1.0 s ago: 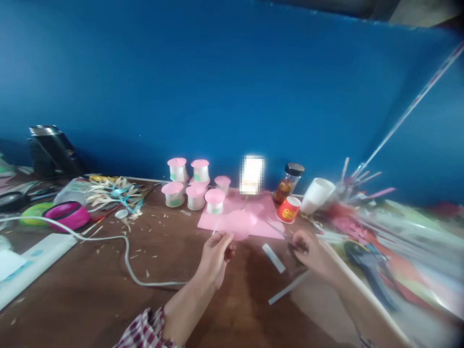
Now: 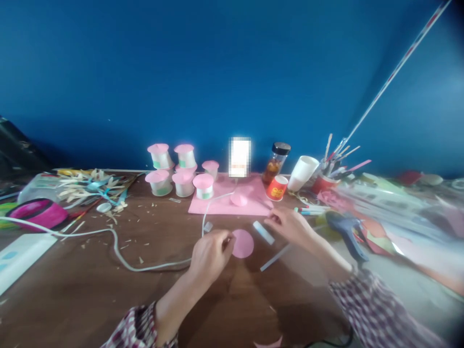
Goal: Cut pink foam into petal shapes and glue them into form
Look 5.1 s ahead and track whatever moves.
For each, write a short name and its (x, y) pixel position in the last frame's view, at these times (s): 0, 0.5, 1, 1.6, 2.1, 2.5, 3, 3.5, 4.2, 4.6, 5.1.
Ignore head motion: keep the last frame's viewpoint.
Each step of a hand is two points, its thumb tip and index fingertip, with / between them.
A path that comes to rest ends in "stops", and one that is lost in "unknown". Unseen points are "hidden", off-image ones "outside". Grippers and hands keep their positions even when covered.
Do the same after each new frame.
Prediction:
pink foam circle: (241, 244) (241, 243) (240, 242) (237, 243) (237, 243) (238, 243) (238, 244) (237, 244) (240, 243) (238, 231) (239, 231)
white glue stick: (263, 233) (259, 224) (255, 236) (247, 242) (245, 244) (246, 241) (247, 241) (247, 244) (260, 219) (275, 206) (276, 208)
left hand: (231, 239)/(233, 240) (233, 250)/(236, 249) (228, 245)/(232, 254) (229, 246)/(237, 254) (230, 246)/(236, 255) (229, 247)/(233, 254) (229, 246)/(234, 253) (228, 248)/(235, 255) (229, 245)/(235, 250) (230, 237)/(232, 238) (230, 232)/(230, 230)
right hand: (268, 220)/(271, 221) (265, 227)/(259, 224) (253, 238)/(253, 236) (246, 247)/(242, 245) (243, 249)/(240, 248) (244, 244)/(243, 243) (244, 245)/(243, 245) (245, 248)/(245, 251) (264, 224)/(265, 219) (279, 210)/(279, 204) (279, 213)/(279, 204)

